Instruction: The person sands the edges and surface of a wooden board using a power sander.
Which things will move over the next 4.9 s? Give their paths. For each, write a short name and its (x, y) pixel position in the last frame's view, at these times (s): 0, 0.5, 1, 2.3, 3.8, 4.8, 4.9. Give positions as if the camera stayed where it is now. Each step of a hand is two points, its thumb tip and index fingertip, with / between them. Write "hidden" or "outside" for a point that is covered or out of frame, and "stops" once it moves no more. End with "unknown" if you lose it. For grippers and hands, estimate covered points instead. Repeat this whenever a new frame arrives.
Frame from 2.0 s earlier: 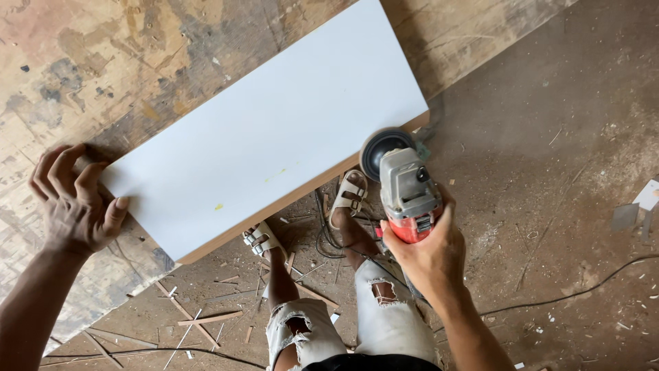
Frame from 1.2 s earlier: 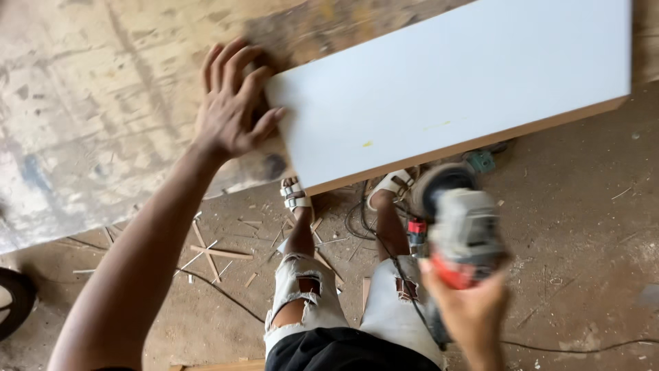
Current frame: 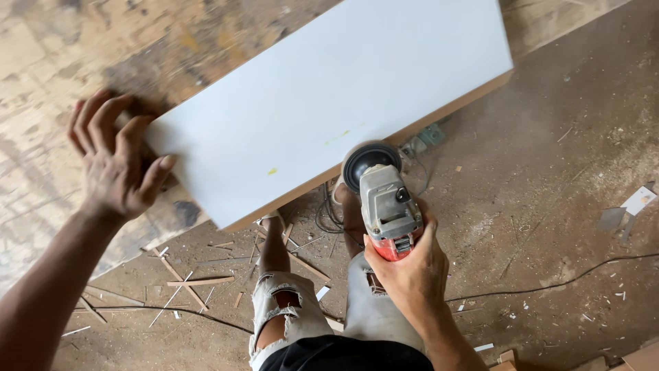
red and grey power sander: (389, 214) (483, 169) (396, 222) (410, 200) (306, 252) (348, 227) (359, 222)
white-faced wooden board: (335, 103) (309, 102) (354, 88) (321, 105) (323, 102) (334, 106) (333, 106)
left hand: (165, 161)/(148, 115) (156, 169)/(132, 125) (173, 157)/(154, 111) (156, 166)/(135, 123) (174, 150)/(158, 102) (160, 162)/(142, 115) (157, 164)/(139, 118)
right hand: (366, 241)/(422, 200) (448, 200)/(507, 162) (372, 258)/(421, 220) (385, 230)/(441, 186) (286, 286)/(327, 240) (329, 258)/(375, 210) (339, 252)/(386, 205)

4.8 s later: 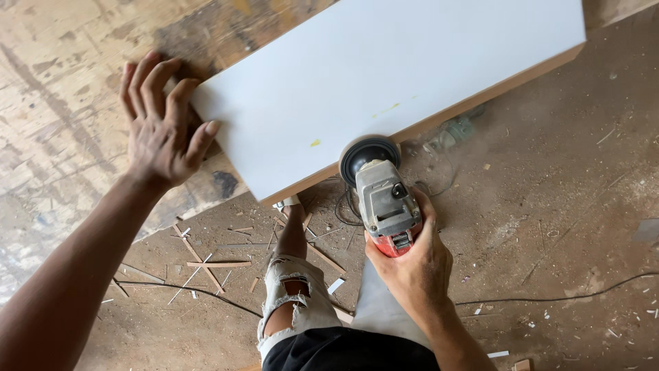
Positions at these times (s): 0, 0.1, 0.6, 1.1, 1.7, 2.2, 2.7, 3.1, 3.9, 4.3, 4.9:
red and grey power sander: (388, 209) (401, 205) (460, 183) (509, 162) (589, 147) (541, 155) (540, 149) (542, 146) (522, 150) (511, 153) (531, 145)
white-faced wooden board: (386, 80) (383, 81) (360, 90) (346, 85) (343, 86) (343, 86) (335, 90) (330, 93) stops
left hand: (211, 127)/(194, 81) (208, 130)/(191, 85) (196, 142)/(175, 97) (191, 145)/(169, 101) (191, 148)/(170, 104) (192, 146)/(172, 104) (189, 147)/(166, 102) (185, 148)/(163, 105) stops
right hand: (367, 239)/(418, 192) (377, 234)/(431, 187) (435, 216)/(494, 170) (478, 193)/(544, 145) (536, 177)/(617, 134) (506, 190)/(571, 138) (507, 186)/(572, 134) (503, 185)/(570, 135) (489, 187)/(557, 137) (484, 190)/(539, 142) (493, 180)/(551, 138)

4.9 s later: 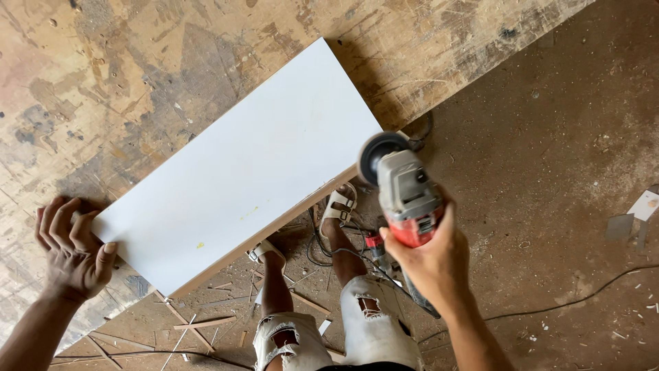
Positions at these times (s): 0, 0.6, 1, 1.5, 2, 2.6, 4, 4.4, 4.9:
red and grey power sander: (409, 203) (413, 204) (420, 204) (344, 251) (283, 298) (267, 301) (392, 227) (454, 204) (371, 248)
white-faced wooden board: (247, 169) (248, 169) (250, 167) (258, 164) (267, 167) (247, 185) (257, 171) (251, 173) (276, 163)
left hand: (110, 248)/(90, 212) (112, 247)/(92, 211) (112, 247)/(93, 210) (119, 246)/(103, 211) (137, 229)/(122, 188) (147, 218)/(120, 179) (114, 247)/(94, 211) (112, 253)/(94, 216) (124, 248)/(110, 206)
right hand: (381, 238)/(427, 193) (386, 238)/(435, 196) (388, 238)/(436, 197) (334, 282)/(368, 233) (272, 330)/(300, 278) (250, 334)/(284, 287) (367, 258)/(414, 210) (417, 234)/(471, 189) (347, 280)/(387, 233)

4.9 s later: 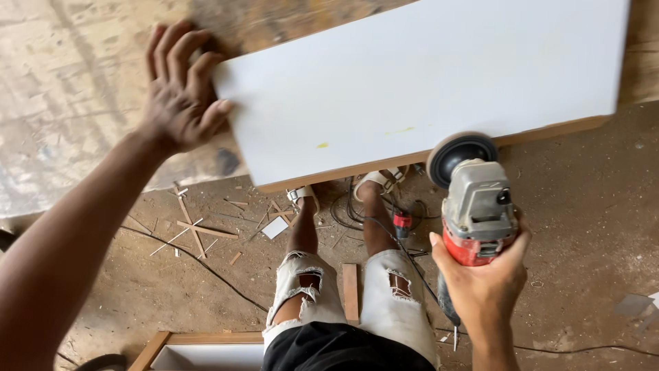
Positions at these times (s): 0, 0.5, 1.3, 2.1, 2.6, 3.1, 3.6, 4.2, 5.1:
red and grey power sander: (478, 220) (296, 231) outside outside outside outside outside (489, 183) (450, 167)
white-faced wooden board: (422, 82) (413, 75) (401, 64) (406, 56) (391, 1) outside (179, 13) (202, 48) (195, 44)
right hand: (433, 242)/(505, 211) (281, 260)/(321, 223) outside outside outside outside outside (464, 172)/(489, 139) (425, 162)/(451, 129)

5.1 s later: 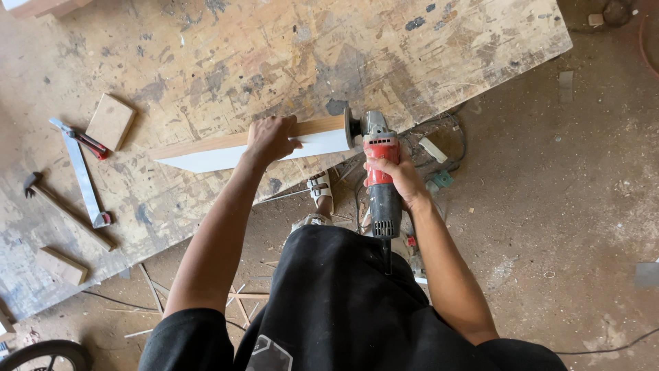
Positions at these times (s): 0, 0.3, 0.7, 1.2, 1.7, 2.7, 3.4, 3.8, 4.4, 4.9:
red and grey power sander: (380, 162) (378, 164) (377, 166) (374, 164) (372, 163) (415, 177) (424, 177) (425, 178) (439, 178) (454, 190)
white-faced wooden board: (252, 144) (254, 145) (257, 144) (257, 142) (257, 145) (265, 154) (259, 176) (266, 182) (287, 160) (299, 159)
left hand: (300, 146)/(292, 134) (297, 147)/(291, 135) (295, 147)/(289, 135) (293, 147)/(287, 132) (292, 149)/(284, 134) (306, 152)/(309, 105) (286, 184)/(298, 169) (286, 199)/(301, 177) (321, 167)/(327, 135) (299, 156)/(278, 129)
right hand: (365, 160)/(377, 147) (363, 162)/(374, 151) (361, 160)/(370, 148) (360, 159)/(368, 146) (359, 160)/(368, 146) (405, 165)/(410, 157) (412, 169)/(413, 164) (415, 174)/(416, 168) (429, 175)/(427, 170) (445, 187)/(442, 184)

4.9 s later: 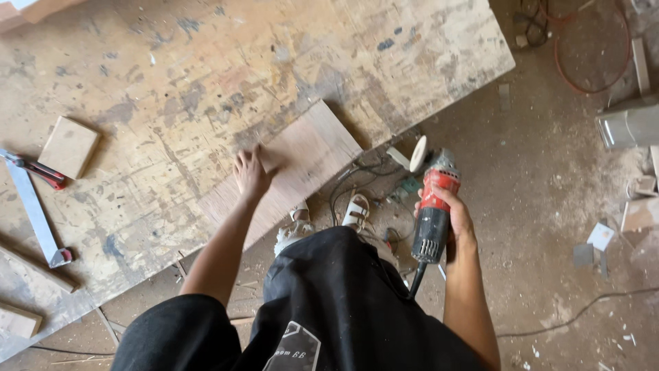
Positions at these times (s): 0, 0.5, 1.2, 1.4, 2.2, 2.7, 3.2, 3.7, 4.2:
red and grey power sander: (438, 193) (435, 170) (481, 157) (483, 165) (358, 222) (278, 265) (309, 244) (367, 216) (427, 185)
white-faced wooden board: (281, 173) (289, 190) (293, 156) (309, 159) (319, 160) (319, 164) (315, 166) (315, 165) (304, 171)
left hand: (282, 170)/(258, 144) (279, 182)/(269, 181) (311, 172)/(306, 173) (328, 172)/(318, 178) (250, 182)/(225, 155) (251, 181)/(237, 148) (245, 182)/(235, 148) (238, 187)/(219, 150) (233, 193)/(210, 155)
right hand: (431, 190)/(426, 188) (432, 169)/(423, 167) (484, 156)/(461, 150) (481, 162)/(468, 156) (343, 242)/(373, 207) (272, 287)/(293, 250) (302, 265)/(327, 232) (357, 237)/(385, 206) (409, 202)/(442, 173)

